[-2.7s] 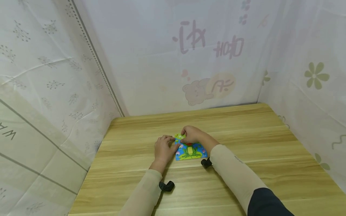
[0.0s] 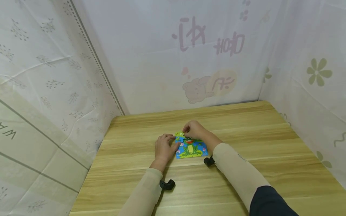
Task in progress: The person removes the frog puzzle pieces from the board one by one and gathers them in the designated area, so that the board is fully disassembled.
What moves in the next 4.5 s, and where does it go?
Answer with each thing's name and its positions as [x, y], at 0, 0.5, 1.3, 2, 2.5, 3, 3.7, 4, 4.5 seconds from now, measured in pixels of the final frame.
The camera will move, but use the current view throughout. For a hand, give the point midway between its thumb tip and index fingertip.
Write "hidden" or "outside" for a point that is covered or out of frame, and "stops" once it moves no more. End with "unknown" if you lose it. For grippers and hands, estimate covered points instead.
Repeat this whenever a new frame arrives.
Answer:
green and blue puzzle piece: [180, 136] [185, 136] [200, 134] [213, 133] stops
right hand: [180, 135] [184, 134] [199, 132] [212, 130] [215, 131] [215, 131] [215, 130] [214, 127] [203, 128]

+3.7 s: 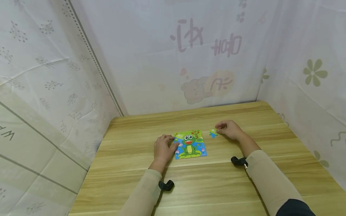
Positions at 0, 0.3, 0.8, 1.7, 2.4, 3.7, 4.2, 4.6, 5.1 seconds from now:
right hand: [213, 130] [213, 127] [202, 128] [186, 137] stops

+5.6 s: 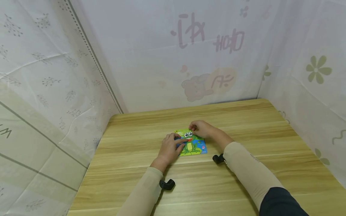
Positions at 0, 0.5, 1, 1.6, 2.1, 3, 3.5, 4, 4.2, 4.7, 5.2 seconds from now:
frog eyes puzzle piece: [188, 133] [188, 132] [190, 132] [200, 129] [214, 127] [226, 128] [228, 130] stops
right hand: [187, 132] [188, 132] [190, 130] [201, 128] [215, 129] [228, 129] [230, 130] [230, 130] [230, 130] [227, 126] [204, 133]

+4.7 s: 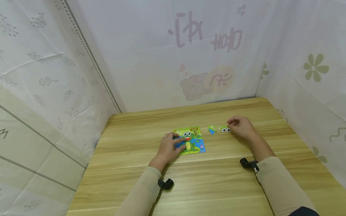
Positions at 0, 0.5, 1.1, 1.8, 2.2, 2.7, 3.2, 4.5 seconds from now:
green puzzle piece with red flowers: [195, 130] [195, 130] [195, 130] [196, 130] [196, 130] [195, 130] [195, 131] [210, 128]
right hand: [225, 125] [202, 132] [194, 132] [194, 133] [194, 132] [194, 132] [193, 133] [208, 128]

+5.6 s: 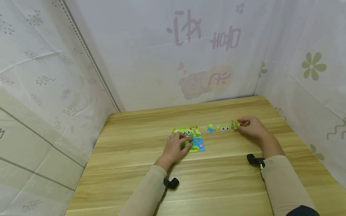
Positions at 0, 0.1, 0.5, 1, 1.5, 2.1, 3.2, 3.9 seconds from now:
left hand: [189, 144] [189, 144] [189, 143] [189, 143] [188, 143] [183, 142] [170, 143] [170, 143]
right hand: [234, 125] [235, 126] [237, 127] [237, 127] [237, 127] [237, 124] [191, 134] [178, 140]

